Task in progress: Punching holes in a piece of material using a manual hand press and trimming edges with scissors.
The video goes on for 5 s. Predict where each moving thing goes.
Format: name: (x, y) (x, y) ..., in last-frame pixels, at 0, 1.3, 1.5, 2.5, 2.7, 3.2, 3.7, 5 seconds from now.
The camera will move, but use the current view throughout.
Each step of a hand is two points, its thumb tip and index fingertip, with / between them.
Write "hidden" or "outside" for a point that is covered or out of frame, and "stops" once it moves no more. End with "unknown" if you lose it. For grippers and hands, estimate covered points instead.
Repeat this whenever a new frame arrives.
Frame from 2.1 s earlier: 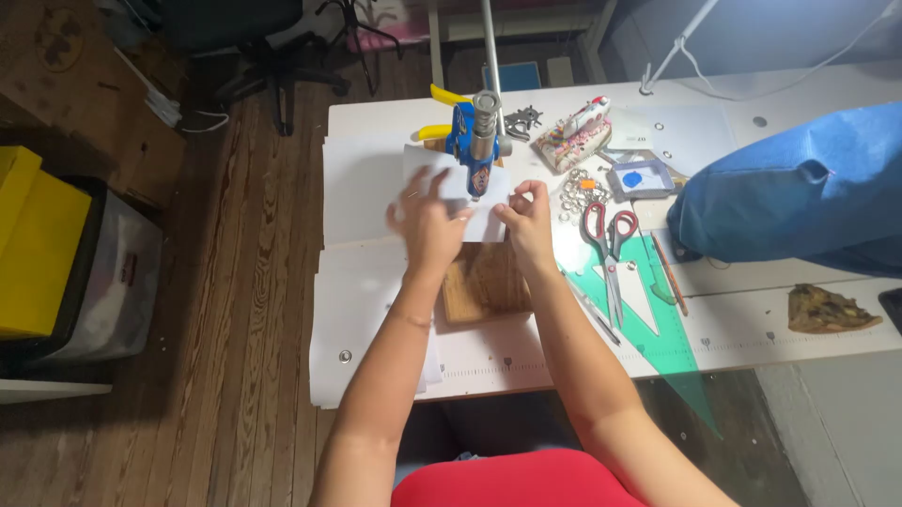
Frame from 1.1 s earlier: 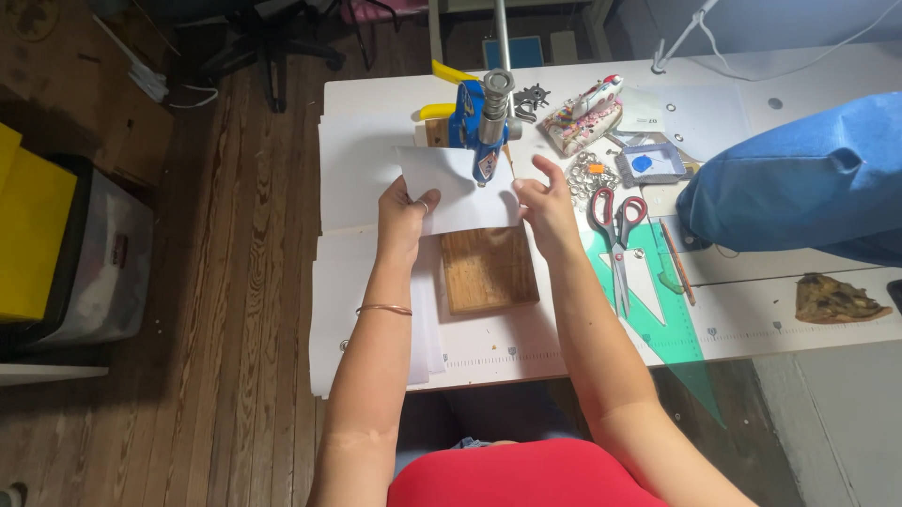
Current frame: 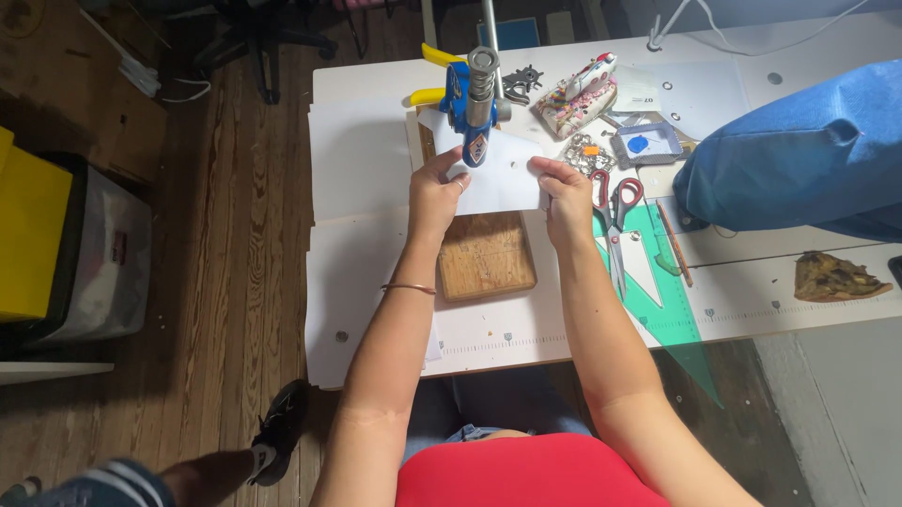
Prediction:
left hand: (467, 176)/(460, 149) (476, 179)/(471, 164) stops
right hand: (539, 182)/(535, 159) (518, 171)/(524, 150) (516, 172)/(522, 152) (518, 169)/(521, 149) (520, 171)/(523, 150) (535, 166)/(540, 146) (553, 167)/(556, 141) (500, 89)/(507, 34)

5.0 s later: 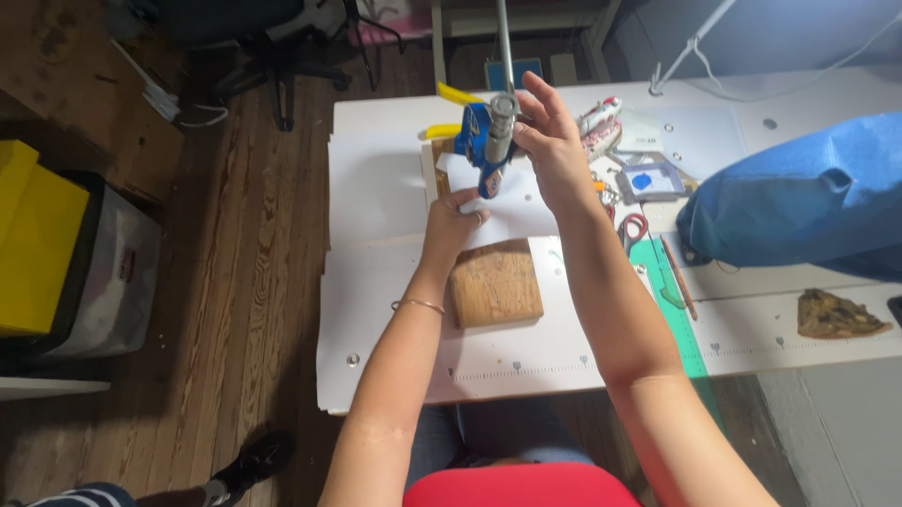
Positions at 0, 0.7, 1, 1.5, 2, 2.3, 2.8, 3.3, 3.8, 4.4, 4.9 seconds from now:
metal press lever with blue grip: (505, 42) (505, 42) (504, 37) (504, 35) (517, 16) (527, 42) (530, 63) (530, 62) (523, 61) (546, 108) (534, 166)
left hand: (488, 211)/(483, 192) (488, 204)/(483, 188) (484, 201)/(488, 187) (484, 198)/(486, 184) (487, 200)/(479, 187) (487, 200)/(481, 185) (486, 199)/(481, 178) (486, 197)/(480, 167) (482, 199)/(478, 180) (480, 202)/(480, 186) (479, 203)/(482, 186)
right hand: (515, 128)/(522, 80) outside outside outside outside outside/(498, 0) (537, 8)/(525, 55) (601, 107)/(593, 133) outside/(530, 28) (597, 16)/(567, 76) (563, 208)/(557, 239)

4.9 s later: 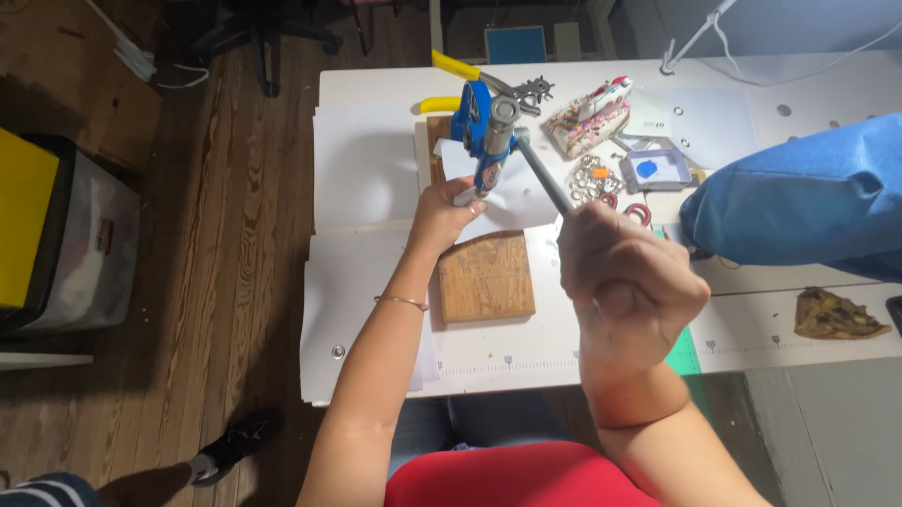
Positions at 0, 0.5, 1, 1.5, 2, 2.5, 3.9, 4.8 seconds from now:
white paper sheet: (500, 194) (504, 188) (504, 188) (504, 191) (492, 195) (496, 218) (445, 276) (446, 274)
metal press lever with blue grip: (554, 190) (564, 182) (560, 186) (566, 175) (519, 65) stops
left hand: (481, 204)/(485, 184) (486, 202)/(485, 180) (483, 202)/(486, 179) (480, 203)/(477, 188) (484, 203)/(477, 174) (484, 253)/(484, 210) (404, 300)/(407, 260) (399, 299)/(397, 260)
right hand: (599, 272)/(583, 292) (633, 306)/(593, 301) (620, 326)/(590, 316) (581, 281)/(671, 185) (545, 181)/(541, 170) (494, 234)/(497, 229) (492, 286)/(502, 234) (538, 292)/(549, 264)

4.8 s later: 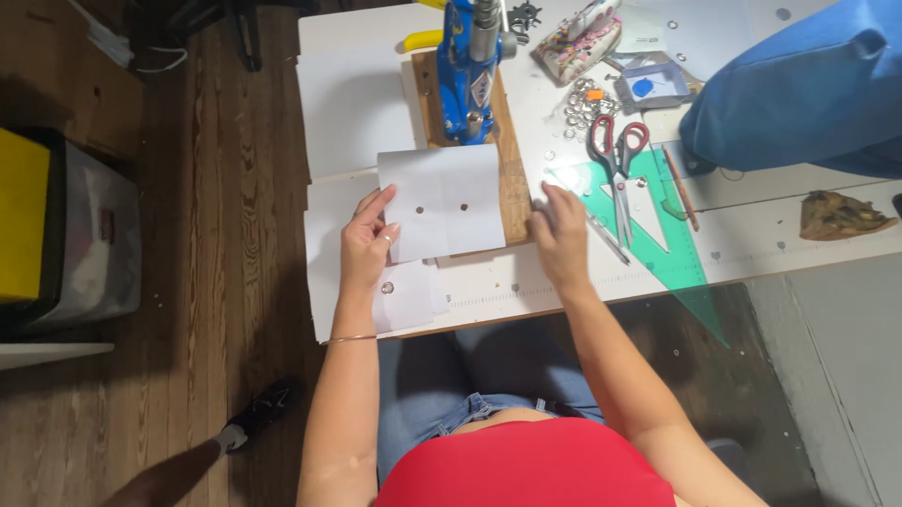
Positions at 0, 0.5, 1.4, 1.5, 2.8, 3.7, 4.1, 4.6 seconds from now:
white paper sheet: (441, 201) (446, 207) (443, 203) (443, 205) (405, 175) (431, 124) (440, 127) (445, 124)
silver pen: (603, 234) (696, 225) (682, 198) stops
red-handled scissors: (619, 179) (641, 178) (630, 161) stops
small metal eyelet: hidden hidden (495, 110) (479, 114) (463, 123) hidden hidden hidden
left hand: (396, 231)/(390, 191) (403, 228)/(395, 190) (401, 226)/(393, 191) (401, 226)/(393, 191) (366, 223)/(349, 200) (418, 123)/(401, 83) (425, 137)/(393, 101) (422, 135)/(415, 101)
right hand: (535, 212)/(544, 182) (578, 148)/(573, 139) (496, 111)/(495, 115) (477, 106)/(477, 111) (454, 163)/(438, 161) (490, 116)/(489, 102) (497, 132)/(499, 114) (547, 190)/(535, 170)

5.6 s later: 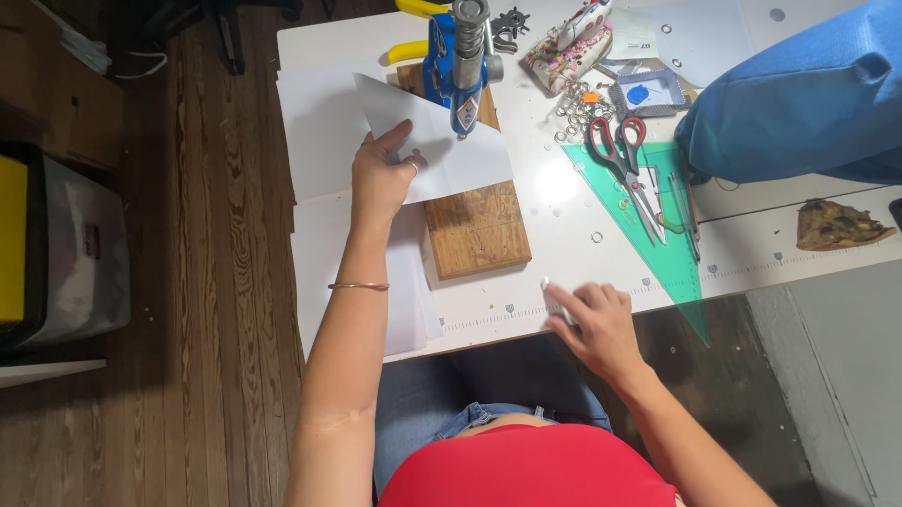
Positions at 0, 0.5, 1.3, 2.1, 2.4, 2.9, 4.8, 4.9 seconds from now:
white paper sheet: (435, 146) (436, 147) (428, 130) (423, 128) (426, 129) (436, 135) stops
thin metal washer ring: (545, 284) (530, 223) (478, 134) (455, 141) (455, 142) hidden hidden hidden
left hand: (414, 159)/(407, 123) (411, 158)/(406, 122) (464, 153)/(455, 136) (454, 149)/(448, 131) (452, 141)/(448, 130) (457, 141)/(453, 133) (456, 150)/(452, 138) (451, 155)/(452, 141)
right hand: (549, 319)/(547, 289) (533, 243)/(533, 249) (485, 139)/(490, 141) (457, 141)/(458, 131) (460, 144)/(455, 126) (497, 86)/(483, 41) unknown

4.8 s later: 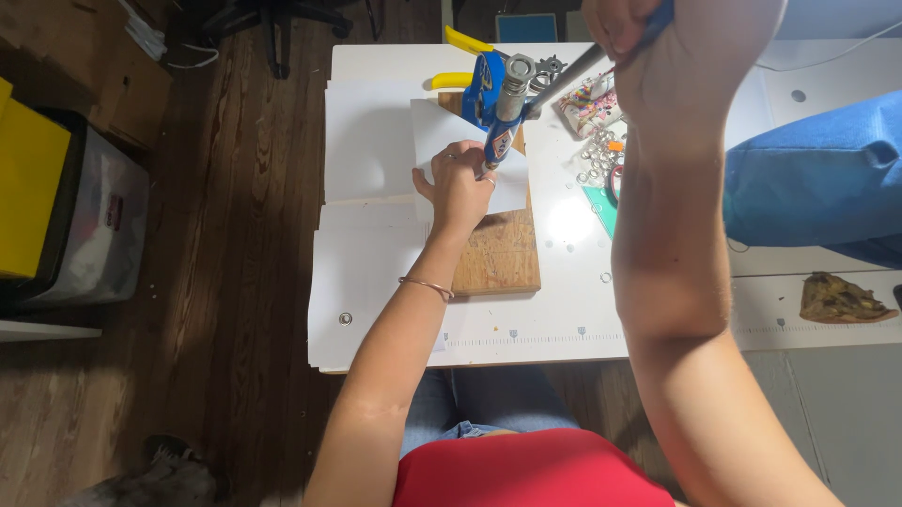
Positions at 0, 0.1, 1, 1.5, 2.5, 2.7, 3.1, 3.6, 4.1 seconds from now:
white paper sheet: (471, 158) (470, 157) (471, 149) (471, 160) (461, 171) (463, 169) (434, 171) (391, 256) (390, 256)
metal press lever with blue grip: hidden hidden (566, 147) (559, 79) (525, 37) (525, 37) (525, 37) (525, 37) hidden
small metal eyelet: hidden hidden hidden hidden (488, 167) (490, 166) (460, 154) (415, 251) (414, 249)
left hand: (488, 178)/(487, 166) (483, 181)/(486, 169) (482, 181)/(487, 165) (482, 184)/(481, 173) (431, 186)/(429, 167) (434, 181)/(432, 153) (406, 179)/(395, 143) (367, 274)/(358, 243) (367, 273)/(362, 246)

